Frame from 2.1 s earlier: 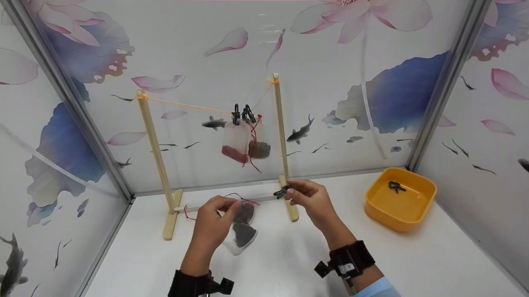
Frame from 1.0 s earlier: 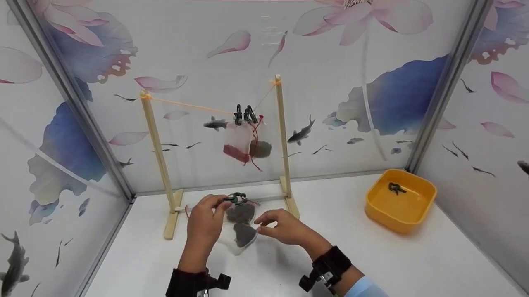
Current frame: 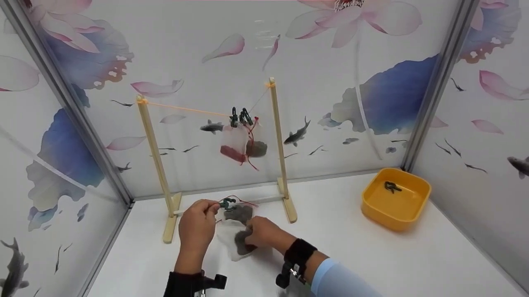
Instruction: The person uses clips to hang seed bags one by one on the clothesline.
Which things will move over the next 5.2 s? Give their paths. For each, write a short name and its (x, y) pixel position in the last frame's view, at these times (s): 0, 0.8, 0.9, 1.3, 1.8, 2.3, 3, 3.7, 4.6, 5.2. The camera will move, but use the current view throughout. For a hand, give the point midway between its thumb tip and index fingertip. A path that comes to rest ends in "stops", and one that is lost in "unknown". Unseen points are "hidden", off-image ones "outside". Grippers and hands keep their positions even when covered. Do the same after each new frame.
dark green clip: (227, 203) (228, 200) (228, 199) (231, 167) (237, 107) (244, 105) (253, 106) stops
mesh bag of fine dark seeds: (238, 241) (264, 198) (266, 190) (277, 155) (279, 132) (271, 124) (272, 126) (269, 131) (267, 136) (267, 136)
left hand: (223, 205) (224, 202) (223, 200) (226, 167) (236, 109) (243, 102) (251, 102) (250, 110) (200, 219) (192, 240)
right hand: (254, 238) (270, 189) (272, 181) (284, 146) (287, 117) (280, 109) (278, 111) (279, 121) (298, 148) (369, 173)

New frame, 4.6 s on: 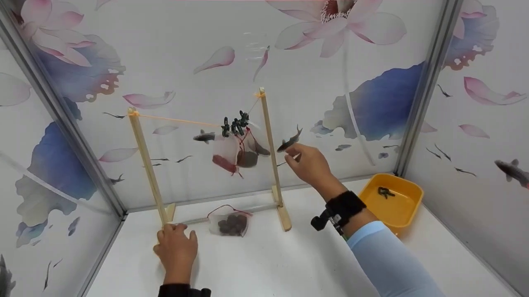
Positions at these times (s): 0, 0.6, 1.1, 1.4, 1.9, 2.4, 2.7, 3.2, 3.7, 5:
dark green clip: (386, 193) (384, 191) (381, 190) (381, 190) (368, 186) (355, 181) (347, 178) (292, 185) (259, 201) (224, 212)
left hand: (194, 230) (186, 251) (186, 251) (185, 251) (186, 251) (187, 250) (187, 249) (189, 244) (233, 214) (224, 216)
right hand: (290, 156) (361, 179) (379, 206) (373, 205) (382, 207) (370, 196) (347, 173) (301, 182) (271, 207) (241, 229)

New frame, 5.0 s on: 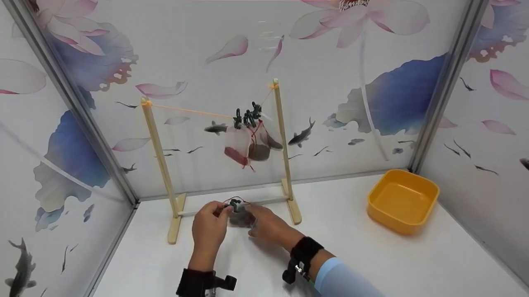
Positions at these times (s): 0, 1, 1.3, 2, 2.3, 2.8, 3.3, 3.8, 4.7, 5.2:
dark green clip: (236, 204) (236, 207) (236, 207) (246, 174) (243, 123) (255, 93) (260, 93) (256, 93) (261, 97) (259, 97)
mesh bag of large brown seeds: (241, 218) (259, 218) (267, 214) (289, 156) (288, 133) (275, 123) stops
left hand: (235, 208) (235, 209) (235, 208) (243, 176) (241, 126) (255, 93) (259, 90) (258, 90) (263, 95) (260, 94)
right hand: (251, 221) (265, 219) (273, 211) (300, 152) (301, 126) (287, 113) (285, 106) (285, 107) (281, 104) (279, 101)

